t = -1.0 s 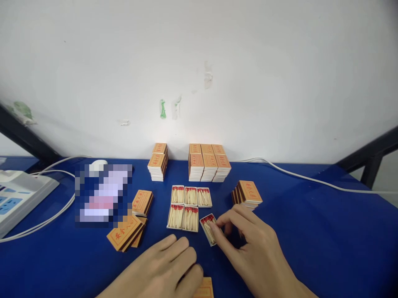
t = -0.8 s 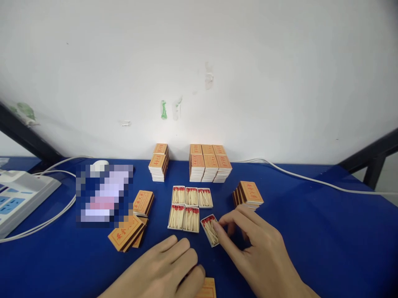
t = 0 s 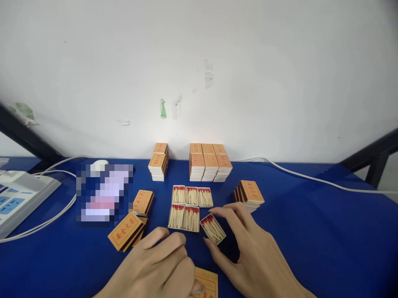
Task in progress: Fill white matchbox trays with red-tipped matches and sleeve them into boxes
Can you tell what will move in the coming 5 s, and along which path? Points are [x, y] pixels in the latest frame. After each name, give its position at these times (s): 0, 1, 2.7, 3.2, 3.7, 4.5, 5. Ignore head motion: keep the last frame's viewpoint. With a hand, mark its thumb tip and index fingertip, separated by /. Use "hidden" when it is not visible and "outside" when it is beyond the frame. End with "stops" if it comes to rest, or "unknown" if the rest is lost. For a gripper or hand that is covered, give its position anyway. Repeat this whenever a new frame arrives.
white tray of red-tipped matches: [213, 229] [214, 225] [213, 224] [214, 224] [215, 227] [216, 232] [215, 239]
orange matchbox sleeve: [205, 285] [204, 284] hidden hidden [198, 287] [189, 241] [190, 241]
left hand: [193, 265]/[179, 293] [201, 276]/[202, 259] unknown
right hand: [213, 232]/[211, 214] [221, 233]/[211, 232] [217, 229]/[208, 218] [221, 231]/[211, 221] [218, 232]/[209, 218] [219, 239]/[209, 220] [222, 245]/[208, 228]

